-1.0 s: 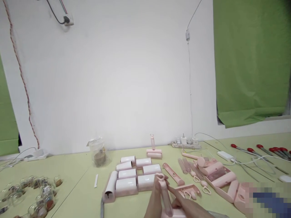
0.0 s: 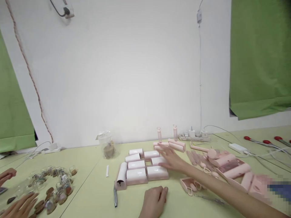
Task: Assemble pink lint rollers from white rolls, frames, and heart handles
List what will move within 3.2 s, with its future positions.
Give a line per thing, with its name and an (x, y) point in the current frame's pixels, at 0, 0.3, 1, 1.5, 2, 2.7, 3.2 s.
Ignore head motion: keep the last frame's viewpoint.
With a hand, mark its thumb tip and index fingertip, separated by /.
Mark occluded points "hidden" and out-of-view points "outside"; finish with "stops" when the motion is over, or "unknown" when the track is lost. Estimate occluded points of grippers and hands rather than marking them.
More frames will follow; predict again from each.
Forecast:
white lint roll: (157, 172) (155, 179) (181, 208) (184, 198) (185, 188) (189, 189) (185, 202)
translucent pink roller cover: (158, 178) (154, 187) (176, 201) (168, 189) (158, 170) (168, 186) (179, 185)
round pink end cap: hidden hidden hidden hidden (174, 179) (177, 180) (162, 173)
round pink end cap: hidden hidden hidden hidden (179, 193) (184, 198) (179, 212)
left hand: (167, 187)/(166, 204) (160, 183)/(169, 206) (174, 176)/(167, 177) (168, 166)/(165, 174) (151, 165)/(148, 156) (168, 188)/(163, 172) (163, 175)/(162, 169)
right hand: (162, 162)/(158, 148) (159, 186)/(150, 173) (178, 182)/(168, 188) (180, 182)/(174, 188) (184, 176)/(175, 176) (185, 175)/(176, 177) (177, 184)/(169, 188)

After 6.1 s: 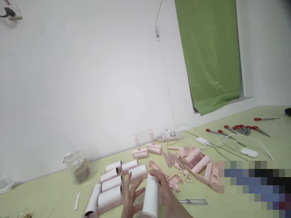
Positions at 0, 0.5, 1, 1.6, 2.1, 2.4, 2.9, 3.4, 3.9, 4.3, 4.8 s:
white lint roll: (151, 196) (139, 204) (133, 204) (132, 203) (144, 204) outside outside outside outside (149, 210) (149, 193)
translucent pink roller cover: (153, 196) (153, 196) (153, 196) (153, 196) (153, 196) (153, 196) (153, 196) (153, 196) (153, 196) (153, 196) (148, 204)
round pink end cap: (149, 216) outside outside hidden hidden hidden hidden hidden hidden hidden hidden
pink roller frame: (158, 168) (158, 168) (153, 179) (144, 198) (153, 202) outside outside outside outside (158, 208) (150, 184)
left hand: (137, 185)/(133, 171) (142, 183)/(141, 184) (132, 182)/(134, 185) (132, 184)/(126, 181) (159, 201)/(139, 176) outside/(150, 192) outside unknown
right hand: outside/(149, 175) (152, 162)/(154, 158) unknown

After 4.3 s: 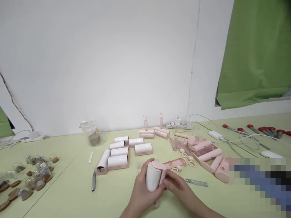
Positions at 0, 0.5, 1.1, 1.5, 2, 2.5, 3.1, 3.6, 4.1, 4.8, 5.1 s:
white lint roll: (153, 178) (155, 165) (144, 187) (148, 187) (147, 189) (146, 189) (147, 191) (148, 190) (152, 190) stops
translucent pink roller cover: (141, 168) (149, 174) (144, 191) (148, 192) (147, 193) (147, 193) (148, 195) (148, 195) (152, 194) stops
pink roller frame: (161, 179) (156, 158) (144, 178) (148, 179) (148, 179) (148, 180) (147, 181) (149, 181) (153, 180) stops
translucent pink handle tube: (173, 144) (173, 144) (173, 144) (167, 150) (157, 159) (146, 171) (146, 175) (146, 166) (147, 163) (147, 165) (147, 170)
pink heart handle cap: hidden hidden hidden hidden hidden hidden hidden hidden hidden (165, 148) (144, 156)
left hand: (163, 184)/(155, 162) (145, 178)/(138, 161) (142, 190)/(138, 167) (141, 192)/(138, 168) (141, 193)/(140, 175) (140, 193)/(140, 173) (141, 192)/(141, 175) (153, 170)/(145, 144) (158, 158)/(151, 164) (154, 157)/(151, 165) (136, 153)/(153, 161)
right hand: (163, 181)/(156, 175) (158, 158)/(152, 154) (142, 180)/(142, 176) (162, 140)/(163, 140) (159, 158)/(157, 154) (154, 169)/(155, 174) (147, 176)/(144, 173) unknown

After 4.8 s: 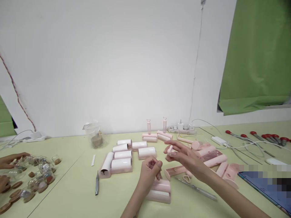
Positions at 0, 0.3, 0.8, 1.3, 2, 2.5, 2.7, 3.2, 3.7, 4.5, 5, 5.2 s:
white lint roll: (158, 194) (159, 194) (159, 194) (159, 195) (160, 198) (160, 195) (159, 192) (158, 183) (162, 146) (154, 145) (157, 145) (157, 145)
translucent pink roller cover: (158, 199) (158, 198) (158, 198) (158, 200) (159, 204) (159, 197) (159, 194) (158, 188) (162, 149) (154, 148) (158, 147) (158, 147)
pink roller frame: (159, 185) (159, 185) (159, 185) (159, 186) (159, 188) (159, 186) (159, 185) (160, 173) (163, 141) (155, 141) stops
translucent pink handle tube: (154, 168) (153, 174) (155, 174) (153, 174) (153, 173) (157, 168) (158, 166) (162, 161) (163, 135) (155, 134) stops
pink heart handle cap: (171, 151) (151, 159) (153, 157) (152, 157) (153, 158) (152, 157) (151, 156) (165, 145) (163, 127) (155, 126) stops
left hand: (161, 160)/(157, 168) (143, 156)/(159, 165) (146, 154)/(157, 175) (145, 154)/(158, 168) (146, 157)/(157, 166) (149, 155)/(154, 163) (150, 157)/(154, 164) (136, 160)/(139, 153) (129, 165)/(131, 168) (134, 168)/(137, 172) (138, 170)/(139, 175) (138, 161)/(135, 159)
right hand: (170, 152)/(168, 149) (154, 161)/(152, 160) (153, 163)/(157, 165) (150, 157)/(145, 157) (145, 160)/(141, 165) (145, 162)/(136, 164) (147, 165)/(137, 165) (159, 152)/(157, 150) (159, 127)/(160, 123) (156, 144)/(156, 139) (145, 160)/(144, 148) (143, 153)/(143, 146)

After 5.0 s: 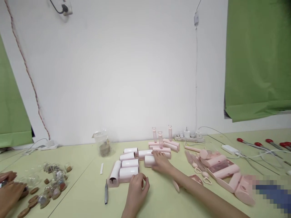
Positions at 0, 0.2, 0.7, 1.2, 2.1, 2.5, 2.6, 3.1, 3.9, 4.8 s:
white lint roll: (151, 160) (152, 158) (158, 191) (165, 187) (180, 180) (177, 185) (177, 186) (175, 200) (173, 198) (172, 186)
translucent pink roller cover: (150, 165) (153, 165) (161, 183) (156, 172) (170, 176) stops
round pink end cap: hidden hidden hidden (155, 184) (166, 178) (165, 183) (157, 177) (162, 179) (158, 179) hidden
round pink end cap: hidden hidden hidden (153, 196) (172, 190) (170, 195) (168, 197) outside (169, 216) (157, 186)
left hand: (146, 178)/(147, 184) (146, 170)/(142, 168) (159, 175)/(152, 178) (147, 163)/(145, 170) (156, 183)/(146, 170) (163, 182)/(163, 179) (156, 176)/(155, 170) (159, 178)/(164, 175) (159, 183)/(160, 174) (164, 194)/(158, 179)
right hand: (152, 169)/(150, 156) (150, 161)/(150, 154) (160, 175)/(148, 178) (163, 173)/(153, 178) (175, 169)/(166, 169) (173, 172)/(163, 172) (172, 172)/(161, 173) (163, 183)/(164, 209) (166, 177)/(164, 198) (173, 171)/(163, 175)

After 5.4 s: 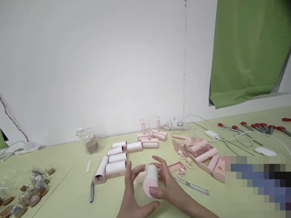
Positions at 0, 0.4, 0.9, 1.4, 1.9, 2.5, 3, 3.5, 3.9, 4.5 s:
white lint roll: (151, 179) (145, 173) (136, 172) (135, 172) (137, 173) (139, 173) (141, 176) (150, 192) (147, 193) (150, 205)
round pink end cap: (150, 188) (144, 189) (138, 187) (139, 187) (140, 189) hidden hidden hidden hidden hidden
translucent pink handle tube: (175, 145) (175, 145) (173, 137) (169, 146) stops
pink roller frame: (175, 168) (175, 168) (175, 168) (175, 168) (168, 160) (146, 172) (147, 177) (154, 204) (151, 204) (156, 212)
left hand: (151, 195)/(132, 161) (146, 161)/(143, 155) (135, 163)/(134, 159) (135, 162)/(131, 157) (138, 162)/(133, 156) (137, 163)/(132, 158) (147, 169)/(136, 157) (153, 212)/(150, 177) (153, 216)/(152, 180) outside/(155, 198)
right hand: (152, 193)/(154, 158) (156, 160)/(152, 144) (174, 148)/(173, 147) (173, 149)/(173, 153) (171, 160)/(169, 157) (146, 170)/(149, 175) (148, 169)/(152, 174) (164, 196)/(158, 191) (163, 199)/(156, 192) (167, 206)/(161, 205)

